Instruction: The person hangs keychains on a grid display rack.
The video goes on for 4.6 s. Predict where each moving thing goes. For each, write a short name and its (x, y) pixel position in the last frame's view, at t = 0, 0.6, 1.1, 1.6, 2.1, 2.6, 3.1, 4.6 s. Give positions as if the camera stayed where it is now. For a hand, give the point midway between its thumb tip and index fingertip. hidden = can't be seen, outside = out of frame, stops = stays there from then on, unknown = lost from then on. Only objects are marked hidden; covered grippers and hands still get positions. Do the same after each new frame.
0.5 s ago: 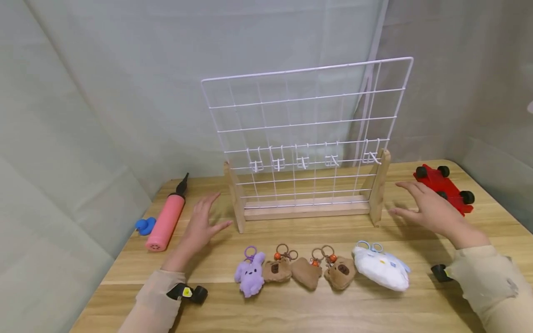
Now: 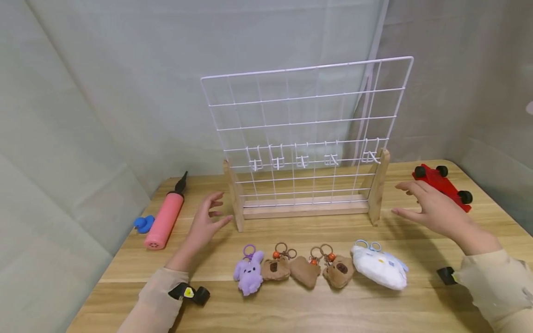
white plush keychain: (380, 267) (380, 267) (380, 267) (380, 267) (379, 268) (378, 268) (379, 268) (366, 229)
right hand: (388, 200) (371, 221) (364, 232) (356, 241) (354, 244) (355, 244) (356, 244) (373, 204)

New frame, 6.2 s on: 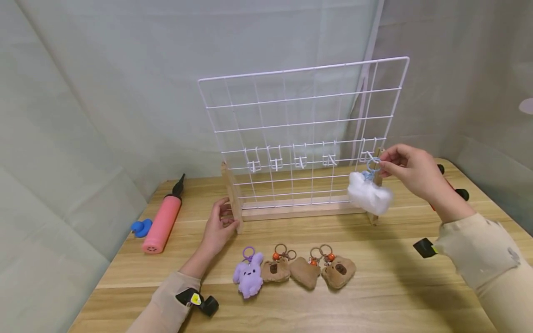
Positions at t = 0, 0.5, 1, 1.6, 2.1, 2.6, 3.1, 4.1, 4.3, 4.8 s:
right hand: (372, 163) (371, 163) (374, 162) (385, 161) (368, 186) (337, 212) (324, 230) (320, 248) (319, 249) (318, 252)

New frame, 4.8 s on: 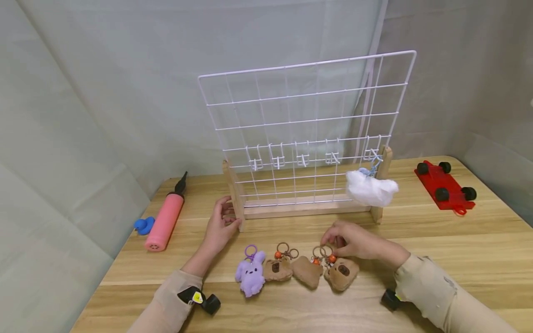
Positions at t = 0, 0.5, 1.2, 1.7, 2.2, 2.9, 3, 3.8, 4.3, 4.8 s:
brown capybara face keychain: (341, 274) (342, 274) (342, 274) (341, 274) (342, 275) (333, 253) (332, 247) (336, 226) (337, 205) (336, 191)
right hand: (320, 251) (321, 252) (322, 252) (325, 251) (326, 245) (332, 233) (332, 230) (335, 200) (337, 179) (335, 166)

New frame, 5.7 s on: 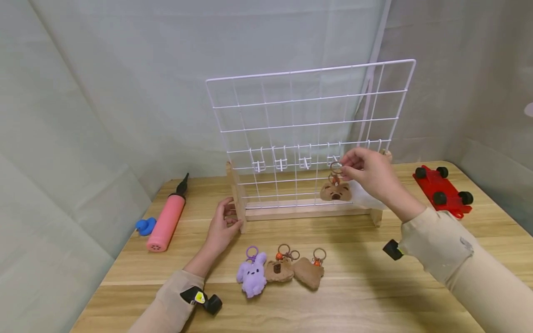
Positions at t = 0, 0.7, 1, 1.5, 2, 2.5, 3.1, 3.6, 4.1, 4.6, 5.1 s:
right hand: (334, 168) (335, 167) (339, 169) (341, 175) (335, 193) (329, 215) (318, 239) (313, 248) (312, 253) stops

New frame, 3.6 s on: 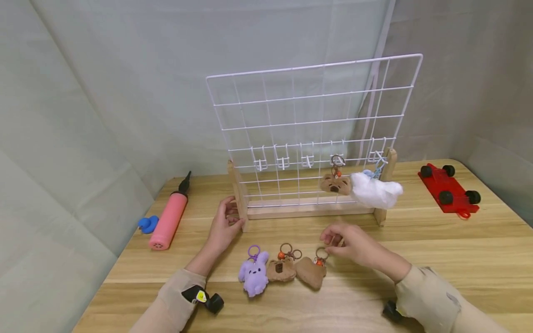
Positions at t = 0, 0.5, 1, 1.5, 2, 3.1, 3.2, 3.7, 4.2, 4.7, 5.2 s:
plain brown plush keychain: (311, 273) (311, 273) (311, 273) (310, 273) (311, 273) (311, 273) (311, 273) (311, 273) (317, 266) (317, 255) (317, 239)
right hand: (315, 248) (314, 253) (312, 255) (314, 256) (316, 254) (318, 251) (318, 251) (319, 245) (321, 239) (320, 228) (318, 214)

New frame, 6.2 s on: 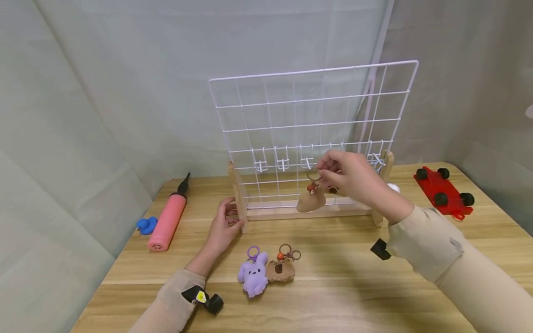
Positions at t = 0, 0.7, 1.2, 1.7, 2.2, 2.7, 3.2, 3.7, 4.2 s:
right hand: (311, 172) (306, 169) (305, 168) (304, 169) (308, 170) (310, 184) (309, 206) (291, 227) (280, 234)

